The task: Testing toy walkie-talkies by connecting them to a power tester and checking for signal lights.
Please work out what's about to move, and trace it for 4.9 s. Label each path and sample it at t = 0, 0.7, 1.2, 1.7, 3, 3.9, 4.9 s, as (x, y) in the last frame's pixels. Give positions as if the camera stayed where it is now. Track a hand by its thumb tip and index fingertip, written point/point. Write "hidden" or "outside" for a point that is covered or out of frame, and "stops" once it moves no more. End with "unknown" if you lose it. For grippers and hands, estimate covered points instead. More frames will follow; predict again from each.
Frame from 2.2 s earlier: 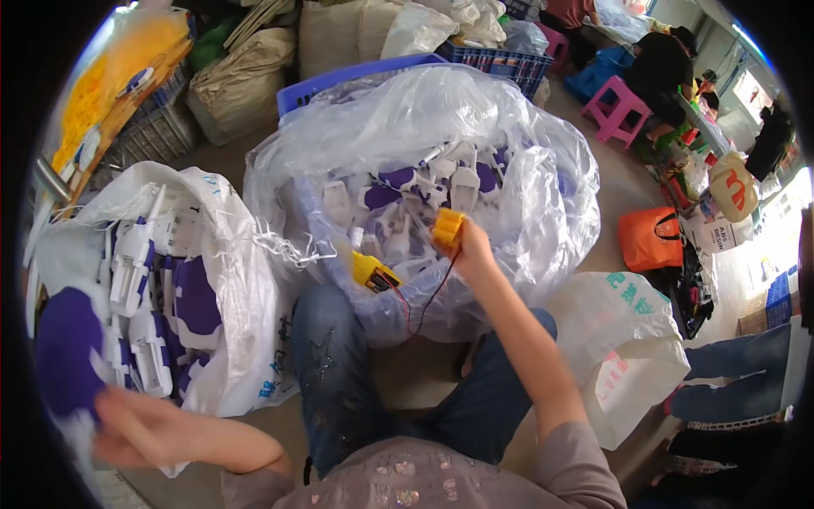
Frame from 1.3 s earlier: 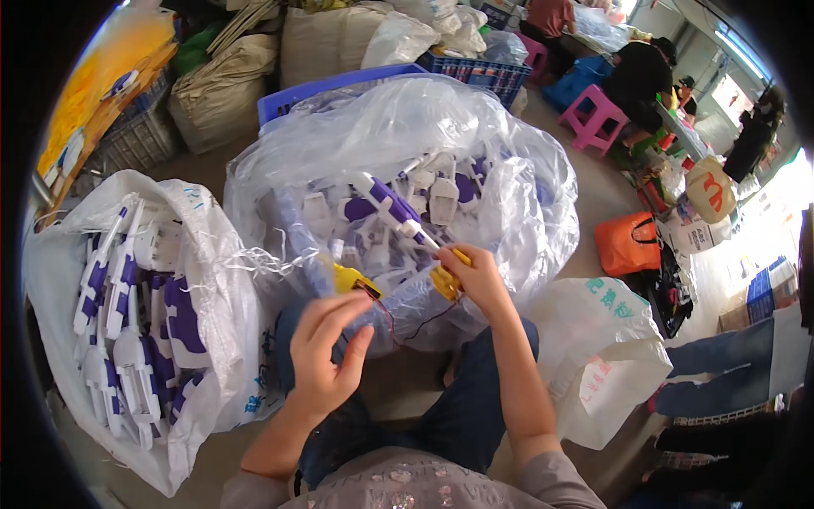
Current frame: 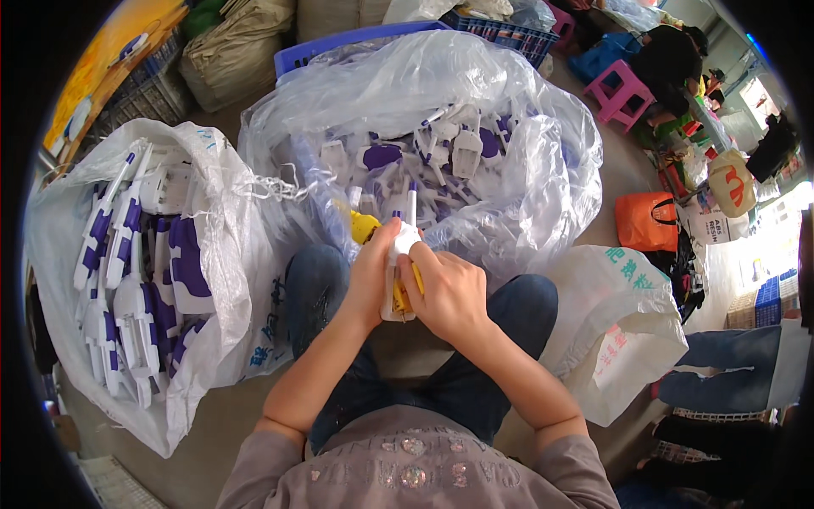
purple and white toy walkie-talkie: (402, 267) (450, 258) (419, 289) (451, 278) (423, 284) (44, 334) hidden
yellow wired power tester: (406, 290) hidden hidden (423, 305) hidden (438, 197) (524, 237)
left hand: (391, 221)/(419, 234) (367, 206)/(416, 209) (360, 217)/(445, 247) (380, 231)/(442, 222) (384, 272)/(422, 231) (66, 323)/(46, 316) (413, 250)/(481, 272)
right hand: (404, 262)/(421, 268) (464, 244)/(452, 240) (454, 271)/(424, 268) (443, 277)/(435, 267) (499, 293)/(497, 270) (446, 186)/(432, 180) (516, 216)/(508, 224)

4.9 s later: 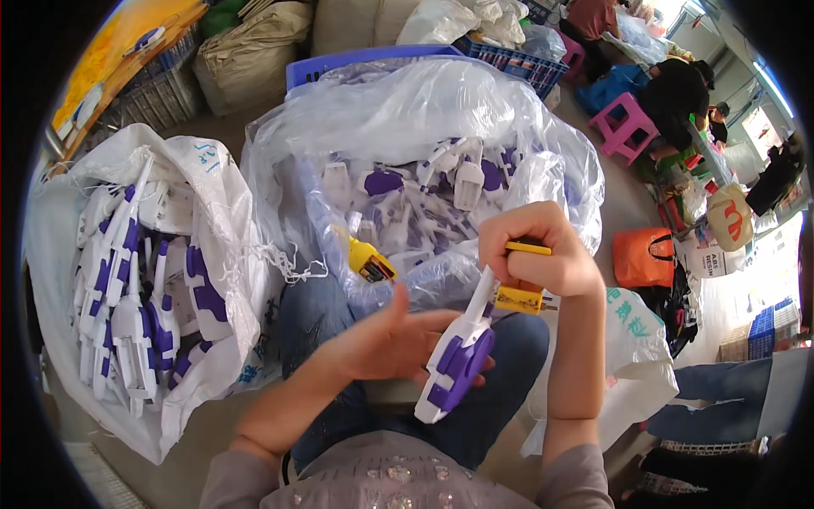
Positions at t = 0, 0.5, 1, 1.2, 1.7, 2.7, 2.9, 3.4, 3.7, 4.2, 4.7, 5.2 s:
purple and white toy walkie-talkie: (457, 363) (392, 294) (398, 300) (388, 296) (460, 289) (413, 316) (386, 312) (290, 301) (57, 241) (88, 277) (157, 332) (157, 332)
purple and white toy walkie-talkie: hidden hidden hidden hidden hidden hidden hidden hidden hidden hidden (469, 177) (425, 200)
yellow wired power tester: (520, 288) (442, 305) (404, 322) (396, 303) (392, 312) (384, 331) (390, 323) (403, 304) (443, 192) (441, 200) (454, 192) (441, 241)
left hand: (409, 294)/(475, 316) (375, 250)/(408, 261) (377, 267)/(404, 271) (359, 263)/(387, 265) (398, 266)/(421, 243) (387, 316)/(417, 282) (325, 314)/(407, 259) (268, 374)/(258, 227) (86, 262)/(47, 241) (153, 314)/(114, 259) (351, 362)/(355, 333) (322, 325)/(317, 227)
right hand: (514, 266)/(506, 274) (457, 271)/(445, 278) (404, 298)/(418, 306) (393, 279)/(406, 287) (453, 281)/(443, 265) (413, 356)/(428, 318) (485, 318)/(486, 299) (401, 310)/(391, 290) (446, 188)/(449, 196) (442, 194)/(450, 197) (455, 187)/(465, 188) (455, 232)/(432, 215)

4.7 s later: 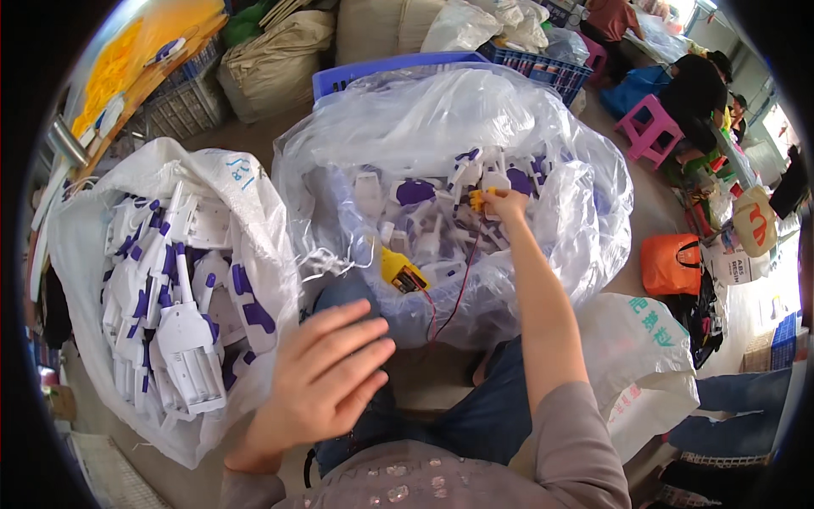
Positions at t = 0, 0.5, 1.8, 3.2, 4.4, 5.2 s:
purple and white toy walkie-talkie: (495, 185) (452, 212) (347, 303) (316, 268) (349, 326) (355, 336)
yellow wired power tester: (480, 200) (470, 253) (364, 332) (327, 285) (313, 337) (314, 345)
left hand: (380, 373)/(385, 346) (354, 341)/(347, 244) (326, 245)/(371, 254) (273, 212)/(322, 217) (265, 293)/(389, 268) (318, 286)/(394, 293)
right hand: (481, 195)/(491, 196) (482, 244)/(459, 227) (370, 312)/(361, 293) (349, 303)/(333, 256) (464, 260)/(440, 248) (400, 405)/(413, 372)

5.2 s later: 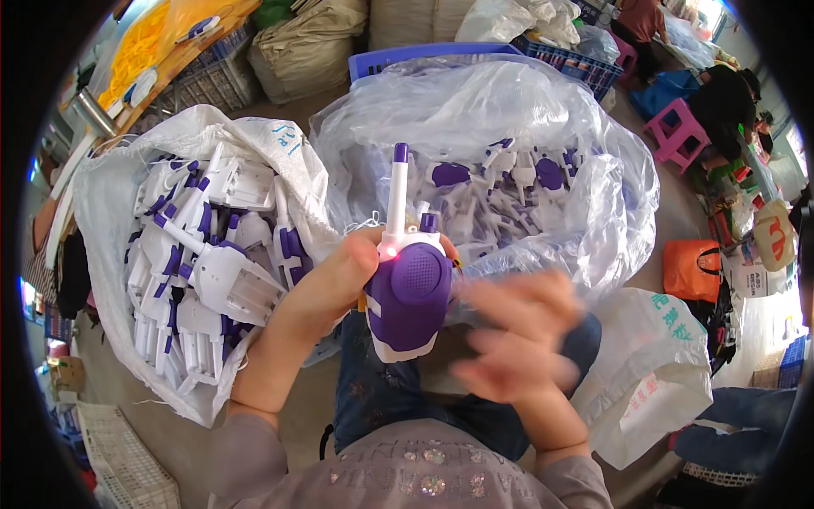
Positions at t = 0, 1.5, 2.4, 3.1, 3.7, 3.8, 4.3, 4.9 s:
purple and white toy walkie-talkie: (408, 293) (374, 256) (283, 207) hidden hidden hidden hidden hidden
yellow wired power tester: (362, 303) (435, 246) (491, 231) stops
white woven sack of walkie-talkies: (206, 255) (206, 255) (204, 258) (195, 258) (194, 237) (188, 246) (178, 239) (178, 239)
large clear plastic bag: (487, 130) (487, 130) (487, 130) (487, 130) (487, 130) (487, 130) (487, 130) (493, 107)
left hand: (384, 236)/(445, 258) (295, 176)/(408, 194) (200, 179)/(269, 153) (80, 323)/(75, 243) unknown
right hand: (450, 361)/(469, 325) (397, 314)/(399, 262) (323, 277)/(328, 281) outside/(249, 15) unknown

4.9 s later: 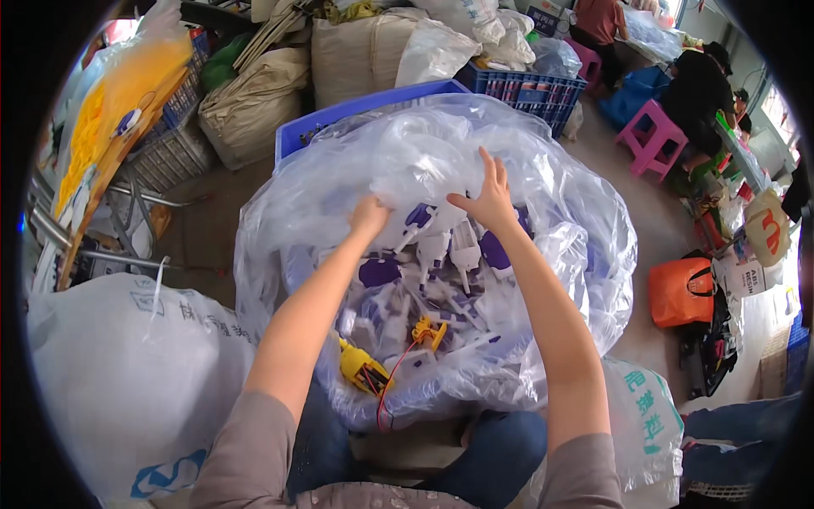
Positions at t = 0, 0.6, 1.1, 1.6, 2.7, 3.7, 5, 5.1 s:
purple and white toy walkie-talkie: hidden hidden hidden hidden (380, 313) (339, 265) (355, 322) (363, 321)
yellow wired power tester: (429, 333) (429, 333) (429, 333) (429, 333) hidden (417, 338) (456, 312) (439, 347)
large clear plastic bag: (432, 172) (416, 108) (384, 122) (425, 152) (425, 210) stops
left hand: (399, 216)/(392, 198) (373, 158)/(367, 134) (438, 177)/(417, 128) (439, 110)/(407, 73) (392, 272)/(391, 266) (326, 251)/(333, 246) (343, 280)/(386, 285) (355, 287)/(391, 291)
right hand: (453, 201)/(491, 154) (463, 124)/(474, 112) (401, 129)/(401, 113) (456, 178)/(466, 182) (433, 322)/(432, 314) (414, 336)/(409, 319) (450, 350)/(462, 323) (438, 382)/(445, 362)

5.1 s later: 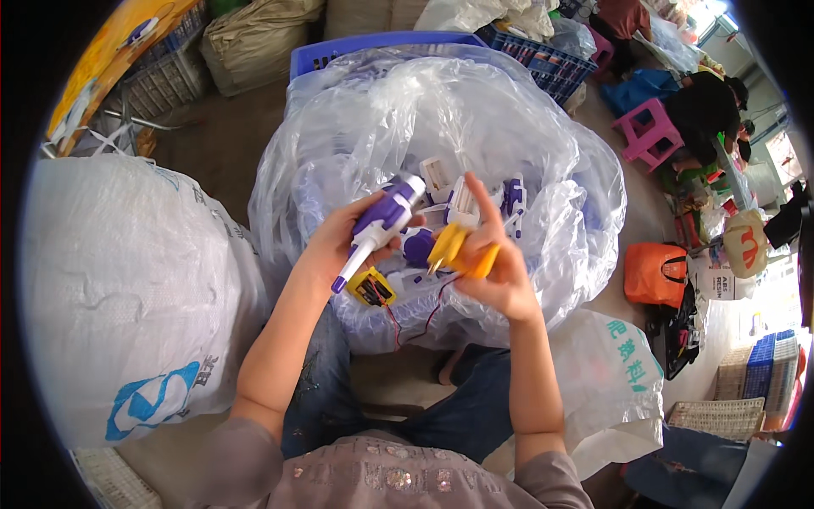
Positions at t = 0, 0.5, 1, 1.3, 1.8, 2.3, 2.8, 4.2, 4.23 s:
purple and white toy walkie-talkie: (385, 219) (421, 233) (389, 221) (399, 227) (405, 234) (402, 237) (398, 247) (416, 253) (408, 252)
yellow wired power tester: (458, 251) (460, 258) (458, 228) (428, 247) (431, 249) (407, 254) (393, 274) hidden hidden
left hand: (375, 189)/(407, 199) (388, 213)/(415, 205) (366, 169)/(409, 197) (382, 178)/(415, 203) (396, 190)/(419, 211) (393, 196)/(408, 209) (388, 205)/(411, 219) (370, 244)/(426, 210) (367, 241)/(424, 210)
right hand: (459, 283)/(470, 260) (474, 260)/(461, 245) (485, 228)/(473, 216) (425, 253)/(440, 236) (438, 261)/(453, 255) (416, 257)/(428, 257) (396, 281)/(408, 277) (443, 245)/(444, 225) (453, 240)/(460, 217)

